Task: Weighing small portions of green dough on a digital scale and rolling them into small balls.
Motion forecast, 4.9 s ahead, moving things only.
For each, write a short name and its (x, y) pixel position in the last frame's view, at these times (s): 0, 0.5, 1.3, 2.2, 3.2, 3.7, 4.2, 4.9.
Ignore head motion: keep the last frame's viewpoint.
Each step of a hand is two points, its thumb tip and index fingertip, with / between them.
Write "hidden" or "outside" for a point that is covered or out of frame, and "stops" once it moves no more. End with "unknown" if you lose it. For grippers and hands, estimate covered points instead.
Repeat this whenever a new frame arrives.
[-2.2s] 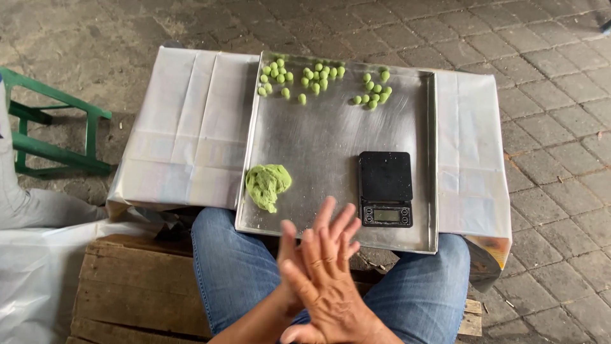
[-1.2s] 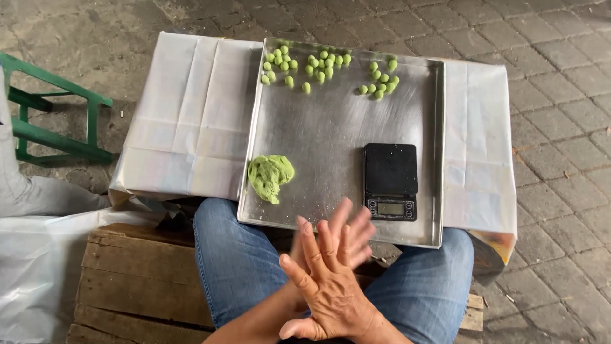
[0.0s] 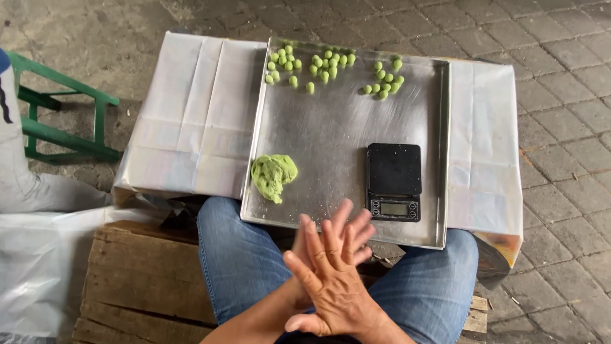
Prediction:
small green dough ball: hidden hidden (313, 211) (264, 114) (285, 87) stops
left hand: (295, 222)/(345, 204) (297, 225)/(350, 208) (277, 198)/(315, 193) (277, 204)/(280, 206) (269, 184)/(267, 170) (270, 196)/(273, 179) (271, 192)/(272, 181) (307, 216)/(307, 207)
right hand: (294, 327)/(294, 252) (307, 309)/(313, 236) (338, 279)/(351, 218) (336, 273)/(342, 235) (323, 259)/(324, 239) (274, 203)/(279, 192) (283, 208)/(284, 207) (360, 207)/(363, 200)

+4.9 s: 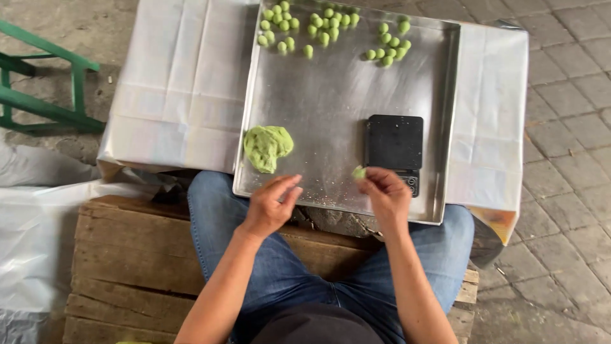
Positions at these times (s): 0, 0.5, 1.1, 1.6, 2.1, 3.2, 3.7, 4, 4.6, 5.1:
small piece of green dough: (359, 174) (397, 153) (394, 147) (320, 196) (323, 203) (325, 206) (322, 204) (329, 202) (326, 203) (324, 201)
left hand: (303, 190)/(304, 180) (293, 179)/(294, 174) (293, 176)/(294, 173) (324, 197)/(331, 191) (320, 207)/(333, 194) (322, 202)/(331, 195) (320, 201)/(327, 199) (332, 216)/(335, 197) (324, 204)/(326, 197) (324, 199)/(320, 195)
right hand: (359, 181)/(363, 173) (401, 157)/(403, 156) (397, 147)/(401, 139) (326, 202)/(323, 195) (323, 207)/(327, 202) (322, 209)/(329, 200) (321, 209)/(326, 201) (331, 205)/(331, 207) (331, 196)/(327, 205) (330, 205)/(328, 212)

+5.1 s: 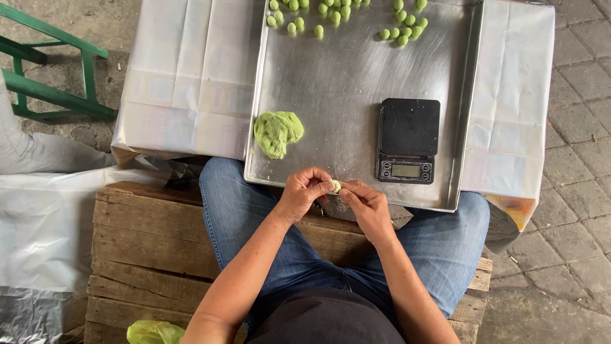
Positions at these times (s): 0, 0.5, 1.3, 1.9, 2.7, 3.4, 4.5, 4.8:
right hand: (342, 190)/(340, 197) (343, 186)/(341, 188) (341, 189)/(341, 184) (345, 186)/(341, 187) (345, 184)/(341, 198) (340, 192)/(337, 188) (349, 191)/(348, 188) (339, 194)/(344, 182)

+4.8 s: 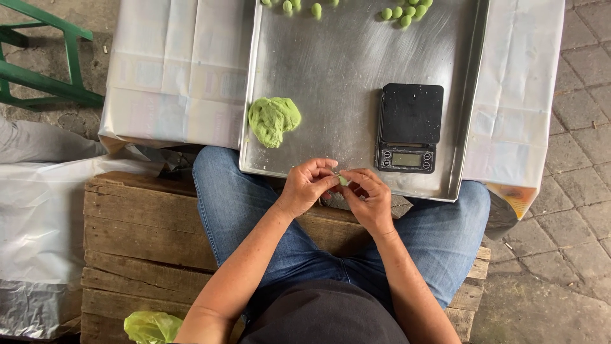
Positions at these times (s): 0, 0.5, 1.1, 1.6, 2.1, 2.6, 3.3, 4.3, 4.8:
small piece of green dough: (343, 180) (350, 191) (354, 177) (348, 181) (347, 189) (361, 203) hidden (347, 221) (349, 219)
left hand: (339, 178)/(339, 169) (328, 171)/(328, 170) (275, 119)/(269, 110) (261, 119)/(267, 111) (351, 198)/(348, 184) (358, 213)/(363, 197) (357, 235)/(364, 228) (346, 222)/(354, 210) (348, 222)/(344, 223)
right hand: (337, 184)/(342, 171) (344, 190)/(346, 186) (364, 180)/(356, 172) (358, 183)/(351, 174) (352, 191)/(352, 186) (360, 203)/(354, 210) (357, 255)/(359, 236) (358, 227)/(357, 214) (346, 221)/(349, 222)

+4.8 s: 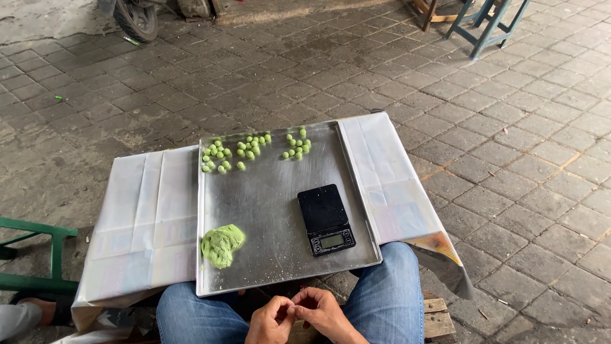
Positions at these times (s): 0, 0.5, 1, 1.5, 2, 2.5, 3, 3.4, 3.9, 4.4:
small piece of green dough: (290, 303) (292, 302) (295, 304) (293, 304) (284, 286) (271, 264) (266, 260) (261, 262) (263, 260) (265, 254)
left hand: (297, 310)/(294, 312) (298, 309)/(294, 303) (292, 309)/(293, 305) (289, 307)/(292, 298) (279, 290)/(285, 282) (257, 267)/(260, 255) (251, 262)/(256, 247) (253, 267)/(252, 252) (257, 262)/(256, 249) (263, 264)/(256, 243)
right hand: (290, 307)/(294, 308) (297, 296)/(301, 301) (294, 305)/(292, 306) (295, 305)/(293, 304) (287, 288)/(286, 282) (265, 268)/(268, 262) (257, 272)/(269, 242) (266, 264)/(269, 258) (267, 262)/(268, 251) (276, 259)/(275, 248)

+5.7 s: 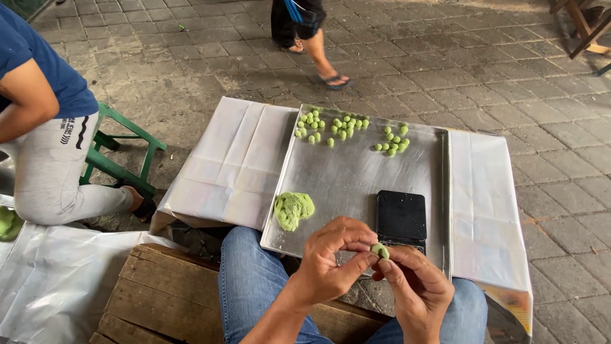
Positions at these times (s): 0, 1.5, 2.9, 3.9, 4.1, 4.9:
small piece of green dough: (380, 251) (371, 253) (365, 269) (362, 273) (361, 273) (364, 265)
left hand: (375, 256)/(375, 239) (363, 255)/(369, 242) (365, 266)/(366, 266) stops
right hand: (382, 265)/(382, 253) (392, 268)/(393, 253) (367, 273)/(365, 269) (367, 275)/(364, 280) (366, 275)/(363, 277) (365, 271)/(367, 255)

